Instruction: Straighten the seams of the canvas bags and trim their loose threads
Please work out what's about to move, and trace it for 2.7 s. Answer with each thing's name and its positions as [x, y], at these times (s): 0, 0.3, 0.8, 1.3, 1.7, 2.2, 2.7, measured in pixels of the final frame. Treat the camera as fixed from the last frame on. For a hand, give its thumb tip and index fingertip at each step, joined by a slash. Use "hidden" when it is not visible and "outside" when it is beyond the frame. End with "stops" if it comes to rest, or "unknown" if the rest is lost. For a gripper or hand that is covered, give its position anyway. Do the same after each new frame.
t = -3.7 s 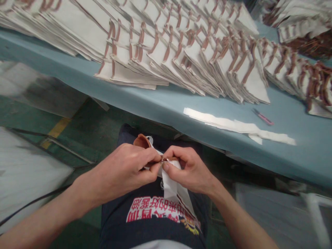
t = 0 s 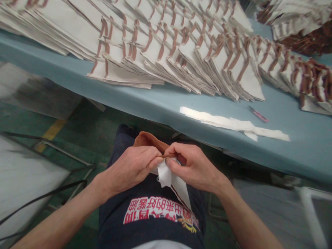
cream canvas bag with brown lining and white label: [165, 172] [167, 177] [168, 180] [165, 179] [166, 171] [151, 155] [152, 151]
left hand: [160, 156]/[156, 166] [160, 164]/[153, 174] [166, 154]/[148, 165] [158, 151]/[143, 166] [162, 153]/[145, 167] [153, 148]/[139, 159] [147, 141]/[135, 153]
right hand: [170, 160]/[167, 164] [167, 166]/[169, 171] [164, 148]/[176, 163] [164, 150]/[170, 158] [156, 146]/[161, 153] [159, 155]/[160, 163] [160, 150]/[165, 157]

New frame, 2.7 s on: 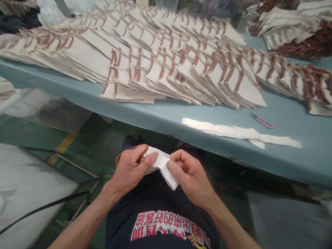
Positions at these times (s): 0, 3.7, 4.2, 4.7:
left hand: [153, 153]/[142, 165] [124, 111]/[126, 117] [106, 92]/[106, 94] [106, 76]/[108, 79]

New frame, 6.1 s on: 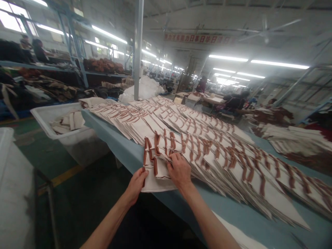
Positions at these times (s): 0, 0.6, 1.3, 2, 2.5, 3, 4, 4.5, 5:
cream canvas bag with brown lining: [158, 180] [148, 184] [134, 183] [142, 226] outside outside outside outside outside
cream canvas bag with brown lining: [167, 170] [163, 165] [160, 176] stops
left hand: [150, 169]/[152, 170] [127, 178]/[129, 174] [117, 175]/[119, 170] unknown
right hand: [171, 162]/[169, 158] [174, 152]/[176, 155] [171, 191]/[166, 175] [180, 207]/[174, 185] outside/[171, 239] outside outside outside outside/[193, 245]

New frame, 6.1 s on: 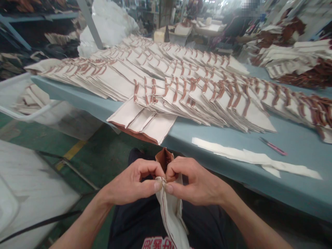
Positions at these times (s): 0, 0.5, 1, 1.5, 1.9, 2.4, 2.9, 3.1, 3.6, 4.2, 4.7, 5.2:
cream canvas bag with brown lining: [171, 202] [174, 205] [176, 204] [176, 207] [177, 207] [178, 209] [179, 210] [182, 208] [188, 200] [162, 205] [159, 211] [157, 214]
left hand: [167, 186]/[157, 190] [173, 189]/[164, 194] [172, 181]/[167, 193] [170, 189]/[167, 197] [168, 186]/[167, 197] [171, 191]/[172, 198] [175, 190]/[175, 201] [178, 186]/[177, 200] [177, 169]/[171, 170] [160, 171]/[159, 182] [158, 174]/[157, 187] [153, 178]/[152, 187]
right hand: [162, 186]/[176, 189] [169, 188]/[179, 190] [171, 183]/[182, 189] [174, 186]/[183, 191] [173, 183]/[182, 189] [177, 185]/[184, 192] [176, 186]/[185, 191] [183, 184]/[189, 189] [185, 170]/[190, 175] [167, 169]/[169, 181] [166, 173]/[166, 183] [165, 178]/[168, 184]

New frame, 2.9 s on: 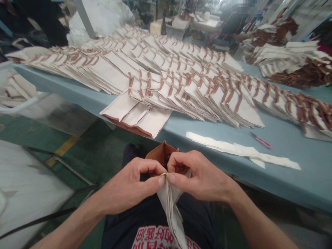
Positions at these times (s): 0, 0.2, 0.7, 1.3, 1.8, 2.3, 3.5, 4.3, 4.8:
cream canvas bag with brown lining: [170, 197] [172, 195] [179, 187] [153, 192] [150, 197] [149, 200] [154, 202] [152, 198] [150, 198]
left hand: [167, 178]/[166, 190] [169, 175]/[168, 188] [169, 160]/[163, 161] [152, 161]/[151, 172] [150, 164]/[149, 177] [145, 168]/[144, 176] [157, 172]/[158, 181] [158, 175]/[154, 183] [152, 181]/[150, 184]
right hand: [168, 175]/[177, 180] [175, 173]/[180, 178] [176, 160]/[181, 164] [159, 159]/[161, 170] [158, 163]/[158, 172] [157, 167]/[159, 173] [170, 172]/[172, 179] [163, 171]/[166, 181] [162, 177]/[162, 183]

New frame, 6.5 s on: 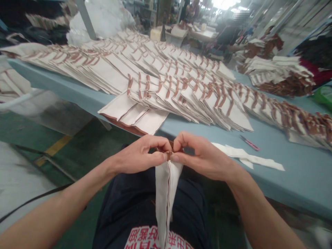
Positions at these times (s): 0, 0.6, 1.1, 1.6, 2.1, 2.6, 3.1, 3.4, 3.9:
cream canvas bag with brown lining: [167, 187] [177, 188] [170, 180] [166, 170] [162, 172] [170, 179] [168, 182] stops
left hand: [168, 158]/[165, 161] [175, 169]/[163, 177] [174, 171]/[173, 182] [167, 167]/[170, 177] [160, 161]/[159, 169] [164, 158]/[160, 165] [164, 163]/[158, 172] [164, 165]/[159, 173] [162, 166]/[158, 174]
right hand: [170, 156]/[178, 157] [172, 163]/[178, 161] [177, 175]/[178, 174] [171, 172]/[173, 171] [167, 178]/[172, 179] [166, 171]/[172, 173] [166, 175]/[170, 177] [166, 185]/[170, 181] [167, 178]/[168, 180]

